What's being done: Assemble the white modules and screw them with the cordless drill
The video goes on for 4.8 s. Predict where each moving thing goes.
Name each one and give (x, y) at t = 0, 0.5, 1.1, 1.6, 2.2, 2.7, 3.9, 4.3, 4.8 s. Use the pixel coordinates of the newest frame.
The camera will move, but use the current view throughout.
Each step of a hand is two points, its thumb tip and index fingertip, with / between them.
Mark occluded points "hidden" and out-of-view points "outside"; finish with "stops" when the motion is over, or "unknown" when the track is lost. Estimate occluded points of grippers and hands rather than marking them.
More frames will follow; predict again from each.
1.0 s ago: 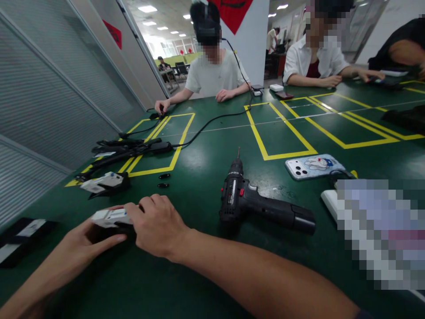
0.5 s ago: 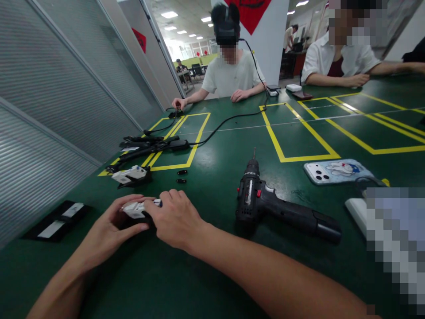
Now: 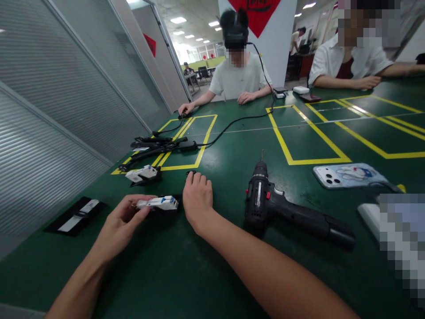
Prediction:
left hand: (151, 209)/(150, 199) (157, 211)/(150, 205) (144, 202)/(148, 202) (153, 196)/(150, 189) (164, 197)/(163, 193) (164, 196)/(168, 190) (162, 191)/(166, 189) (161, 188)/(164, 186) (161, 192)/(161, 188)
right hand: (192, 185)/(194, 174) (195, 183)/(194, 184) (191, 186)/(189, 186) (191, 186)/(190, 187) (192, 186)/(191, 186) (193, 186)/(193, 185) (167, 195)/(165, 193) (166, 195)/(163, 192) (167, 193)/(165, 188)

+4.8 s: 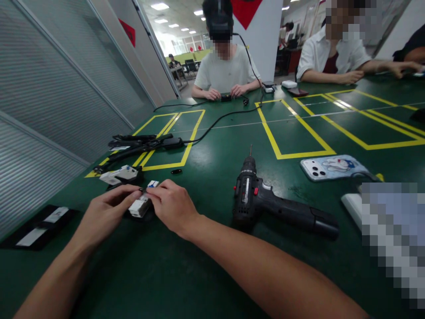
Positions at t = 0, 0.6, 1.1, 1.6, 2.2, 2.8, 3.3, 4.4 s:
white module with blue tab and black bracket: (143, 203) (143, 202) (141, 203) (139, 204) (144, 203) (149, 201) (146, 202) (153, 207)
left hand: (141, 195)/(142, 190) (138, 197)/(139, 192) (137, 195)/(141, 190) (139, 198)/(138, 196) (141, 197)/(144, 193) (147, 196)/(157, 192) (143, 201)/(153, 191) (152, 199)/(165, 189)
right hand: (149, 195)/(146, 191) (151, 196)/(144, 191) (150, 199)/(145, 196) (141, 198)/(147, 195) (150, 195)/(156, 194) (154, 194)/(162, 187) (149, 199)/(152, 186) (260, 221)/(245, 175)

